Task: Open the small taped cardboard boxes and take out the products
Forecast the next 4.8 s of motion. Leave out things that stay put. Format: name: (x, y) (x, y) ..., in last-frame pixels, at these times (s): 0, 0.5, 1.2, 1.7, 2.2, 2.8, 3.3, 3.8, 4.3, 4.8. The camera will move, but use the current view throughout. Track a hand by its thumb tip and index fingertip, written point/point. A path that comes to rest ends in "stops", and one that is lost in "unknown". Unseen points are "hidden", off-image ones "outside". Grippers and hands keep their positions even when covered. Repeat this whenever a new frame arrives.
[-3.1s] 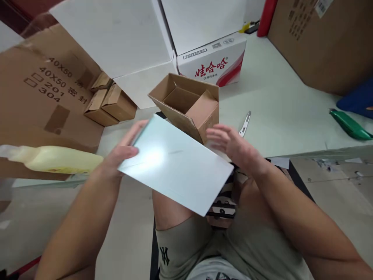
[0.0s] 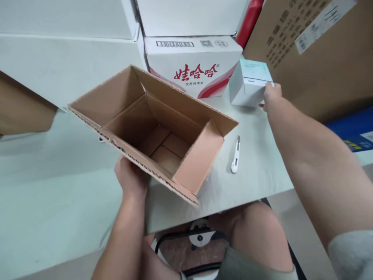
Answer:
white and teal product box: (249, 82) (238, 83) (238, 83) (238, 83) hidden hidden hidden hidden hidden hidden
open cardboard box with green print: (160, 136) (160, 136) (208, 122) hidden hidden (246, 74) stops
small taped cardboard box: (23, 109) (23, 109) (23, 109) (23, 109) (23, 109) (23, 109) (23, 109) (23, 109) (3, 97) (18, 140)
right hand: (265, 84)/(267, 84) (256, 79)/(252, 79) (270, 116)/(267, 114) unknown

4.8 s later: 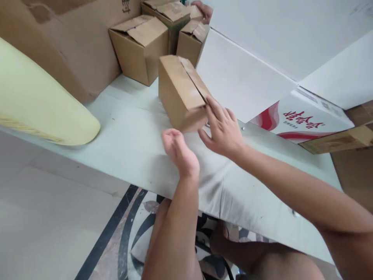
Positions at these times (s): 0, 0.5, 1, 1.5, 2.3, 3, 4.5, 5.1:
small taped cardboard box: (184, 93) (251, 170) (249, 178) (270, 207) (300, 224) (301, 226) (288, 221) (277, 197)
white utility knife: (300, 198) (300, 198) (302, 197) (294, 188) outside (371, 252) outside (308, 201)
yellow snack box: hidden hidden hidden hidden hidden hidden (326, 229) (329, 218)
left hand: (176, 132)/(179, 138) (246, 144)/(241, 137) (274, 159)/(260, 146) (292, 181)/(274, 165) (314, 203)/(297, 185) (313, 205)/(296, 185) (310, 205)/(287, 187) (311, 204)/(291, 196)
right hand: (201, 128)/(201, 101) (282, 212)/(307, 205) (313, 202)/(310, 197) (307, 204)/(303, 189) outside outside/(369, 243) outside (300, 208)/(303, 199)

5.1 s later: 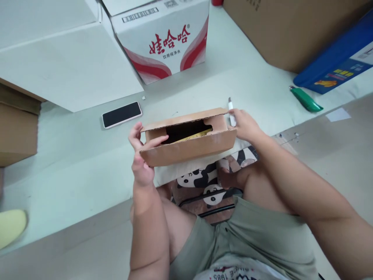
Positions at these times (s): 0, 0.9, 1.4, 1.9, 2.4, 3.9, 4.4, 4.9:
small taped cardboard box: (188, 140) (187, 140) (195, 139) (200, 135) (203, 131) stops
yellow snack box: (195, 136) (201, 147) (195, 146) (191, 120) (131, 72) (212, 27) (229, 66) (205, 47)
left hand: (133, 158)/(163, 145) (124, 156)/(130, 144) (200, 150)/(199, 147) (205, 134)/(195, 121) unknown
right hand: (223, 125)/(226, 114) (233, 144)/(223, 139) (229, 145)/(222, 143) (232, 139)/(227, 137) (254, 120)/(248, 110) (237, 43)/(227, 45) (230, 82)/(243, 70) (212, 64)/(215, 54)

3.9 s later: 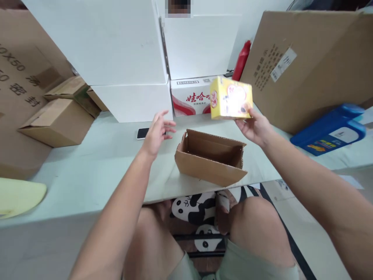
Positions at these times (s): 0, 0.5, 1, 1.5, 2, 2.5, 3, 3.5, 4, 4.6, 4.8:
small taped cardboard box: (211, 158) (211, 158) (211, 158) (212, 157) (232, 130) (248, 109) (234, 96) stops
small taped cardboard box: (58, 122) (58, 122) (58, 122) (58, 122) (58, 122) (58, 122) (58, 122) (58, 122) (58, 122) (23, 143) (42, 135)
yellow snack box: (231, 99) (240, 118) (225, 103) (206, 109) (206, 109) (206, 109) hidden hidden hidden hidden hidden
left hand: (163, 114)/(170, 114) (169, 144)/(173, 149) (173, 141)/(172, 149) (166, 139)/(167, 149) (163, 139)/(165, 150) (163, 137)/(165, 147) (163, 137)/(167, 145) (155, 139)/(160, 149) (121, 149)/(127, 157) (99, 156)/(103, 165) (100, 157)/(101, 166)
right hand: (246, 109)/(239, 108) (240, 128)/(251, 122) (228, 114)/(231, 108) (237, 152)/(238, 146) unknown

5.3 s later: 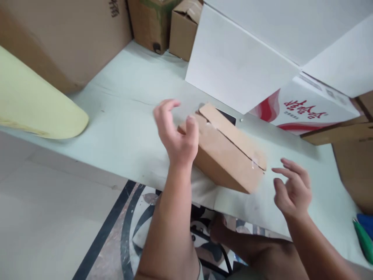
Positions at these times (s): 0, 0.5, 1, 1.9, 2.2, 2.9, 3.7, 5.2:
small taped cardboard box: (224, 149) (288, 189) (301, 206) (323, 215) (319, 209) (327, 211) (330, 209) (326, 217)
white utility knife: hidden (296, 187) (311, 193) outside outside (363, 248) (347, 251) outside
left hand: (189, 117)/(183, 108) (266, 144)/(259, 142) (282, 166)/(273, 159) (291, 169)/(285, 166) (294, 174)/(289, 171) (303, 178)/(290, 173) (303, 179)/(291, 173) (315, 187)/(287, 182)
right hand: (275, 175)/(268, 169) (296, 195)/(287, 187) (308, 195)/(312, 184) outside outside/(352, 222) (345, 239)/(344, 224) (331, 238)/(333, 227) outside

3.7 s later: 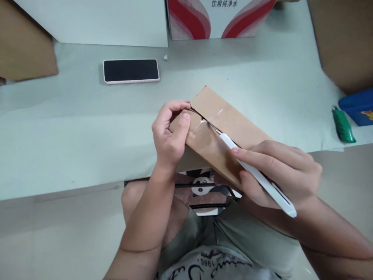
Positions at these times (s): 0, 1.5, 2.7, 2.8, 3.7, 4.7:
small taped cardboard box: (224, 136) (232, 144) (250, 157) (249, 156) (234, 163) (247, 149)
white utility knife: (254, 171) (372, 124) (273, 119) stops
yellow product pack with black cartoon: hidden (229, 144) (242, 149) (241, 149) (218, 147) (241, 145)
left hand: (190, 113)/(191, 110) (178, 122)/(177, 126) (210, 133)/(184, 137) (208, 132)/(185, 137) (210, 135)/(185, 140) (199, 127)/(184, 131)
right hand: (241, 164)/(227, 156) outside/(315, 134) (278, 102)/(267, 94) (281, 101)/(265, 93) (205, 117)/(208, 115) unknown

